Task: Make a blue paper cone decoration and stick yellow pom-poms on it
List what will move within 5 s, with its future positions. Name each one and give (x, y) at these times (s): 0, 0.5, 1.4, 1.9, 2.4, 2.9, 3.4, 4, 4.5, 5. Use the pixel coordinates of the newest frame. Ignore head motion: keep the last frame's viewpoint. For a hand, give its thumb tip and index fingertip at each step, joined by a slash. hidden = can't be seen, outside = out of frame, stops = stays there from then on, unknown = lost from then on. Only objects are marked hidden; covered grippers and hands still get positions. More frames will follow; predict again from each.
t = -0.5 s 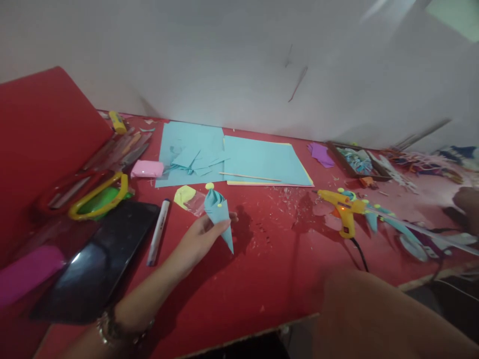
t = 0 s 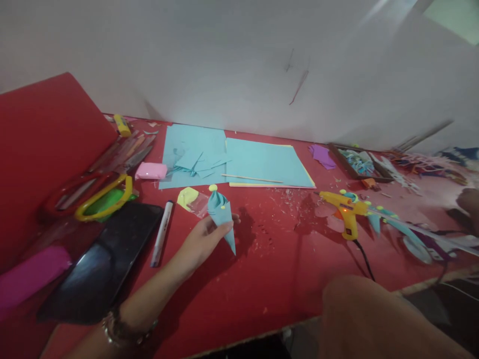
blue paper cone: (222, 216) (219, 213) (213, 211) (213, 211) (212, 213) (213, 211) (218, 215) stops
small yellow pom-pom: (222, 207) (222, 208) (214, 207) (214, 207) (215, 208) (213, 206) (219, 210) stops
small yellow clay scrap: hidden hidden (235, 213) (234, 214) (233, 216) (233, 217) (238, 227) (239, 226) (238, 226) hidden
left hand: (235, 222)/(237, 219) (233, 221)/(237, 216) (227, 224)/(226, 222) (234, 216)/(227, 229) (237, 222)/(229, 228) (236, 217)/(233, 224) (242, 226)/(241, 225) stops

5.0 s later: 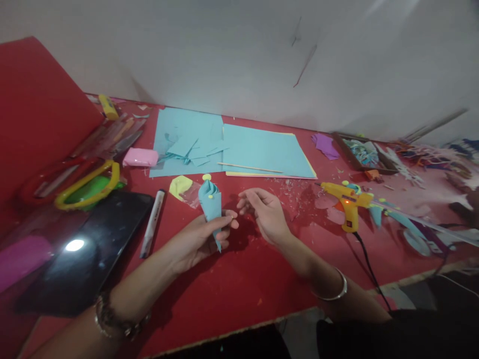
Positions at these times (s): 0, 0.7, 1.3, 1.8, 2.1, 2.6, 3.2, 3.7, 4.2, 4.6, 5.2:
blue paper cone: (211, 205) (215, 207) (225, 215) (225, 215) (224, 215) (225, 215) (224, 216) (206, 199) stops
small yellow pom-pom: (210, 196) (216, 198) (230, 207) (230, 207) (229, 207) (232, 208) (233, 210) (213, 192) stops
small yellow pom-pom: hidden (243, 192) (234, 208) (233, 207) (232, 207) (235, 208) (235, 210) (216, 191) stops
left hand: (235, 216)/(234, 218) (237, 220)/(238, 226) (251, 228)/(246, 239) (249, 229)/(247, 242) (249, 227)/(248, 241) (248, 230)/(246, 242) (250, 231)/(246, 244) (230, 204)/(230, 223) (231, 207)/(231, 218) stops
right hand: (245, 192)/(240, 196) (242, 196)/(239, 189) (235, 211)/(230, 207) (236, 209)/(229, 207) (236, 211)/(230, 205) (238, 206)/(235, 207) (236, 210)/(237, 209) (237, 215)/(230, 210) (240, 208)/(232, 209) (242, 201)/(236, 197) (244, 196)/(238, 192)

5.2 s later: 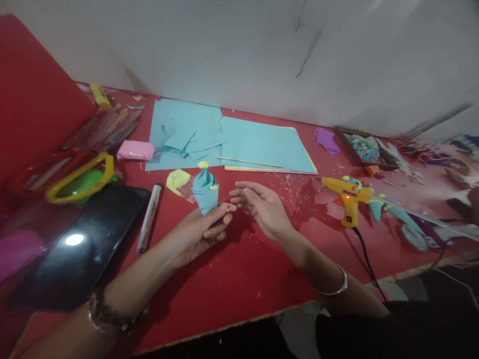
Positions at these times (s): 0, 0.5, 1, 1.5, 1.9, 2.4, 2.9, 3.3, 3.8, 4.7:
left hand: (231, 203)/(232, 215) (232, 202)/(230, 218) (232, 204)/(230, 218) (231, 204)/(227, 220) (232, 204)/(228, 220) (232, 204)/(228, 220) (233, 205)/(227, 221) (232, 205)/(229, 220) (233, 205)/(225, 222) (233, 205)/(224, 222)
right hand: (243, 190)/(237, 187) (238, 195)/(233, 188) (241, 191)/(237, 185) (241, 196)/(238, 185) (243, 189)/(236, 184) (240, 195)/(235, 182) (241, 200)/(232, 183) (243, 198)/(236, 186) (247, 199)/(250, 200) (246, 202)/(241, 198)

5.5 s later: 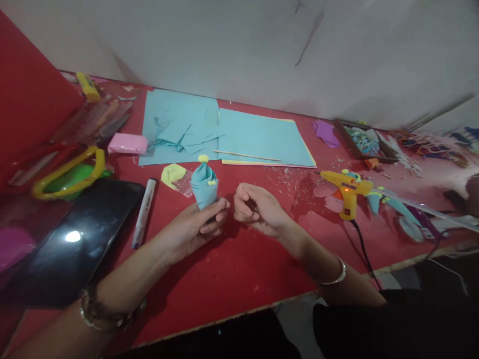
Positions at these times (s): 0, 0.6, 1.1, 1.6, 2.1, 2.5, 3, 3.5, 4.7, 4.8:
blue paper cone: (204, 189) (204, 189) (204, 189) (204, 189) (204, 189) (210, 194) (200, 189) (198, 189) (195, 186) (194, 186)
small yellow pom-pom: (210, 182) (209, 182) (210, 183) (210, 183) (210, 183) (216, 187) (206, 181) (205, 182) (201, 179) (200, 179)
small yellow pom-pom: (213, 182) (213, 182) (213, 182) (213, 182) (213, 182) (220, 187) (209, 181) (207, 181) (205, 178) (204, 178)
left hand: (228, 199)/(221, 216) (228, 198)/(218, 219) (229, 198)/(219, 219) (227, 197)/(221, 217) (228, 198)/(223, 211) (234, 202)/(232, 215) (227, 196)/(226, 208) (225, 194)/(220, 209) (220, 192)/(226, 198) (220, 192)/(226, 198)
right hand: (239, 187)/(247, 201) (242, 192)/(244, 200) (240, 197)/(240, 201) (235, 203)/(228, 200) (239, 191)/(234, 194) (236, 193)/(234, 188) (233, 200)/(222, 192) (224, 206)/(216, 199) (241, 185)/(237, 180) (241, 184)/(236, 181)

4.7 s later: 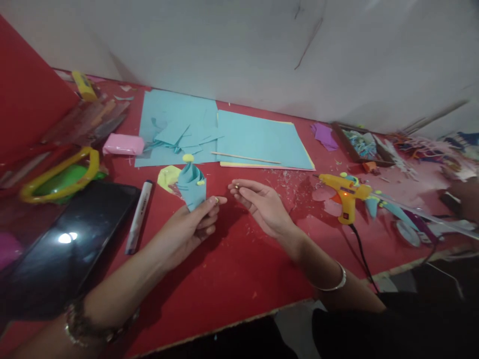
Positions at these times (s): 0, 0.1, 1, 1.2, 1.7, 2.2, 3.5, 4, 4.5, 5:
blue paper cone: (192, 189) (192, 189) (194, 190) (194, 190) (194, 190) (194, 191) (203, 193) (217, 203) (225, 221) (221, 213)
small yellow pom-pom: (199, 182) (198, 182) (201, 183) (201, 184) (200, 183) (201, 183) (210, 187) (222, 195) (234, 214) (228, 207)
small yellow pom-pom: (203, 182) (202, 181) (203, 182) (204, 183) (204, 182) (204, 183) (214, 187) (226, 195) (238, 215) (231, 208)
left hand: (219, 196)/(224, 202) (219, 196)/(225, 202) (220, 198)/(223, 205) (219, 198)/(223, 207) (221, 199)/(223, 206) (221, 200)/(221, 206) (224, 202)/(218, 221) (236, 220)/(221, 239) (248, 239)/(241, 251) (239, 224)/(225, 237)
right hand: (240, 189)/(236, 183) (240, 188)/(235, 185) (236, 192)/(234, 186) (237, 192)/(234, 188) (234, 199)/(237, 189) (238, 191)/(237, 187) (237, 189)/(232, 194) (238, 184)/(227, 196) (233, 200)/(225, 204) (234, 190)/(225, 202)

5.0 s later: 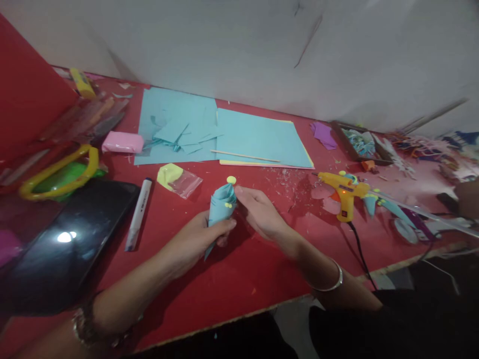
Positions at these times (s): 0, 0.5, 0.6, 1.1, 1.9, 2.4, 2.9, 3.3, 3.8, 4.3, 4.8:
blue paper cone: (220, 210) (213, 206) (213, 205) (194, 195) (215, 206) (219, 211) (219, 212) (217, 209) (220, 209) (210, 198) (183, 180)
small yellow pom-pom: (227, 204) (212, 199) (211, 198) (187, 187) (213, 197) (219, 204) (217, 206) (217, 201) (221, 202) (217, 188) (184, 171)
small yellow pom-pom: (231, 205) (216, 200) (216, 199) (191, 187) (217, 198) (223, 204) (222, 206) (222, 201) (225, 203) (220, 189) (188, 172)
small yellow pom-pom: hidden hidden hidden hidden (240, 191) (227, 201) (226, 206) (225, 201) (228, 202) (223, 189) (191, 171)
left hand: (238, 222)/(225, 234) (240, 218)/(219, 233) (240, 217)/(220, 232) (224, 201)/(212, 216) (241, 211)/(229, 230) (245, 220)/(232, 237) (247, 223)/(232, 243) (246, 221)/(231, 236) (244, 224)/(233, 239) (234, 207)/(220, 223) (206, 188)/(198, 205)
right hand: (234, 187)/(225, 199) (237, 188)/(233, 178) (240, 184)/(237, 175) (230, 215)/(225, 209) (242, 193)/(239, 194) (231, 203)/(227, 205) (228, 206)/(224, 207) (230, 202)/(224, 202) (231, 199)/(229, 203) (241, 191)/(237, 193) (198, 288)/(189, 273)

